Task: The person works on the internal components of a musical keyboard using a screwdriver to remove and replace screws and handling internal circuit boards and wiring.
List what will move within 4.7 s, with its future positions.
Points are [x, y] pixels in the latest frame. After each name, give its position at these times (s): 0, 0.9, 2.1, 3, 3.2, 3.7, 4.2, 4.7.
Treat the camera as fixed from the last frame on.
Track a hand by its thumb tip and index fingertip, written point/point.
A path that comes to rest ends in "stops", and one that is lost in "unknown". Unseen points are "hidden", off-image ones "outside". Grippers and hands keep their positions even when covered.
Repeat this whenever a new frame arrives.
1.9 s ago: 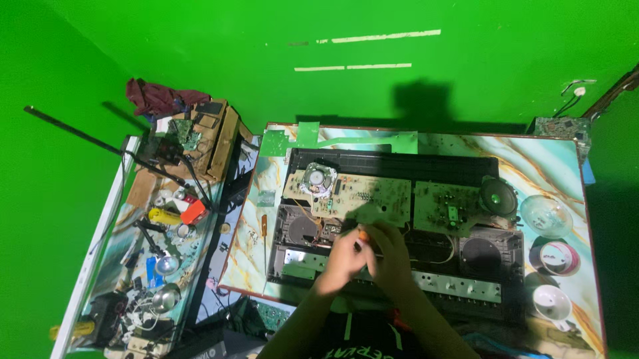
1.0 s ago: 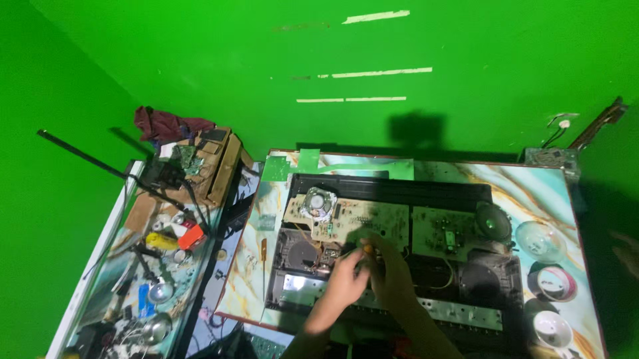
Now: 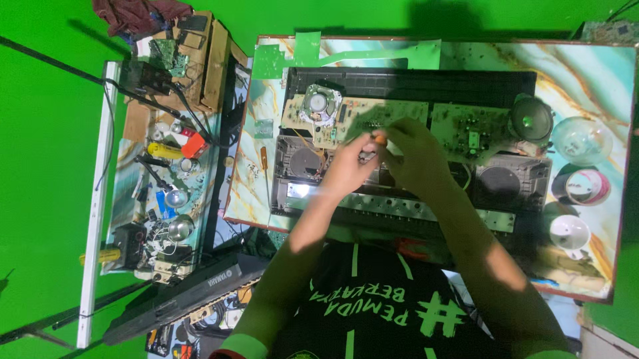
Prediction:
orange and black handled screwdriver: [377, 141] [424, 152] [450, 160] [443, 164] [449, 164] [427, 179] [441, 186] [435, 188]
left hand: [375, 158]/[374, 143] [405, 160]/[412, 146] [370, 176]/[361, 166] [368, 176]/[362, 174] [367, 177]/[361, 173] [368, 185]/[360, 171] [365, 183]/[360, 165] [367, 174]/[360, 172]
right hand: [378, 150]/[377, 129] [391, 171]/[393, 169] [398, 167]/[395, 170] [394, 162]/[391, 164] [397, 164]/[394, 166] [388, 174]/[387, 173] [394, 173]/[392, 171] [391, 178]/[389, 175]

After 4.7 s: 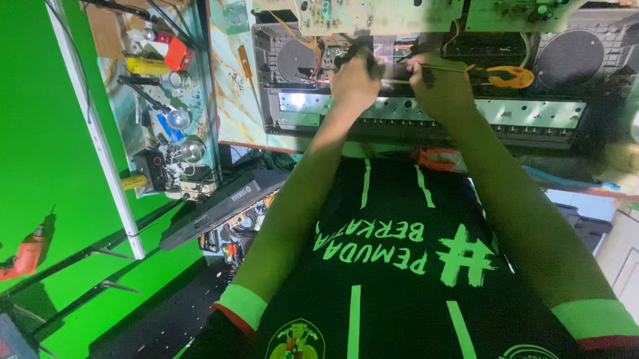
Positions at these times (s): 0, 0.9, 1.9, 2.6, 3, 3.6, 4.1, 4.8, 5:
orange and black handled screwdriver: [476, 73] [482, 76] [401, 36] [391, 47] [410, 32] [414, 28] hidden hidden hidden
left hand: [381, 64]/[372, 62] [382, 61]/[373, 56] [409, 53]/[404, 37] [397, 52]/[403, 53] [396, 45]/[393, 27] [390, 56]/[393, 46] [391, 55]/[394, 42] [376, 72]/[391, 50] [378, 73]/[385, 57]
right hand: [414, 67]/[411, 62] [417, 66]/[414, 62] [450, 23]/[448, 36] [403, 57]/[394, 39] [386, 65]/[415, 37] [395, 41]/[398, 6] [394, 39]/outside [440, 54]/[437, 38] [445, 70]/[439, 52]

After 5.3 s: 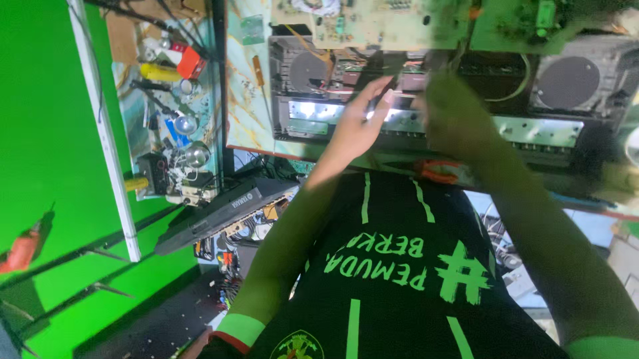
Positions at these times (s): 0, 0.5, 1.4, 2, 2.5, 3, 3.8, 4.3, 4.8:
orange and black handled screwdriver: hidden [323, 130] [438, 139] [385, 175] stops
long screwdriver with translucent orange handle: hidden hidden hidden hidden [343, 77] [336, 83] [321, 97] [459, 148] [539, 178]
left hand: [391, 96]/[392, 73] [345, 126]/[354, 118] [346, 158]/[347, 162] [293, 163]/[292, 153] [311, 144]/[315, 141] [316, 140]/[317, 130] [325, 159]/[327, 141] [358, 157]/[366, 144] [395, 128]/[390, 111]
right hand: [428, 115]/[423, 109] [429, 147]/[415, 128] [427, 153]/[430, 152] [322, 145]/[321, 134] [323, 111]/[329, 111] [329, 127]/[342, 122] [325, 129]/[331, 122] [387, 140]/[382, 143] [455, 130]/[448, 125]

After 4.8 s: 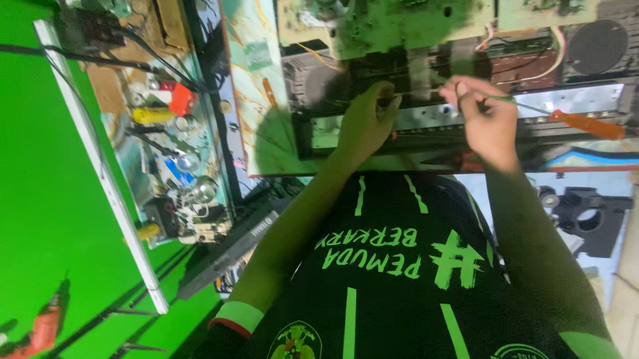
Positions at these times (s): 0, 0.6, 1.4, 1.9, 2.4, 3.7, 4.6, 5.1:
long screwdriver with translucent orange handle: [552, 116] [504, 69] [488, 76] [488, 69] [430, 39] hidden hidden hidden
left hand: [398, 100]/[390, 85] [403, 76]/[395, 70] [388, 74]/[384, 74] [385, 77]/[385, 72] [383, 70]/[380, 45] [403, 49]/[408, 38] [400, 66]/[399, 65] unknown
right hand: [457, 89]/[449, 86] [430, 67]/[429, 64] [427, 73]/[427, 69] [425, 71]/[424, 66] [411, 69]/[414, 72] [419, 31]/[425, 33] [428, 34]/[430, 35] [456, 50]/[451, 52]

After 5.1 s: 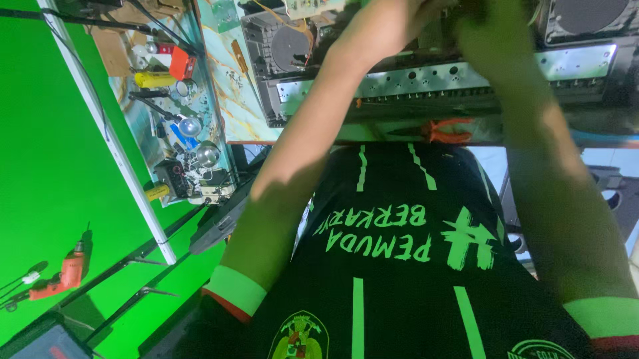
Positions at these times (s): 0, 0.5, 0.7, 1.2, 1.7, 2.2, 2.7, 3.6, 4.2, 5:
long screwdriver with translucent orange handle: hidden hidden hidden [463, 32] [436, 19] [404, 3] [347, 10] [354, 16] stops
right hand: [446, 16]/[442, 17] [431, 18]/[426, 20] [434, 14]/[423, 17] [416, 33]/[417, 30] [435, 10]/[435, 17] [407, 21]/[404, 18] [403, 28]/[411, 29] [408, 29]/[414, 18] stops

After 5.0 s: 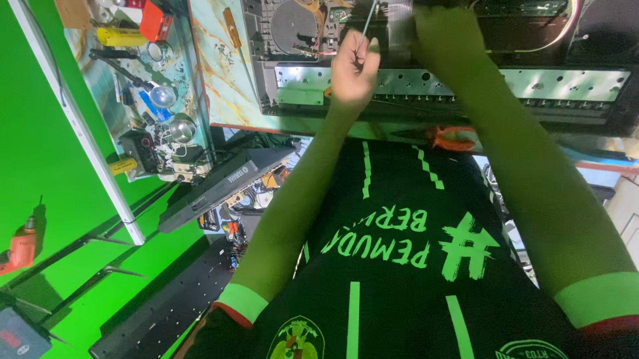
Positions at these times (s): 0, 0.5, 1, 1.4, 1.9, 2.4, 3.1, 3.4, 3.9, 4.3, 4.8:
long screwdriver with translucent orange handle: [370, 14] [369, 14] [372, 11] [372, 9] outside outside [329, 5] outside outside outside outside
left hand: [375, 49]/[363, 60] [373, 49]/[362, 61] [375, 48]/[364, 62] [373, 51]/[362, 61] [376, 36]/[372, 52] [339, 25]/[416, 18] [353, 23]/[401, 34] [348, 24]/[385, 41] [399, 37]/[418, 76] [506, 97]/[497, 121] outside
right hand: [415, 31]/[424, 23] [412, 28]/[424, 21] [407, 32]/[425, 30] [406, 44]/[424, 27] [420, 50]/[426, 40] [397, 95]/[395, 75] [389, 108]/[389, 87] [386, 113]/[385, 96] [414, 127]/[412, 107] [537, 139]/[535, 126] outside

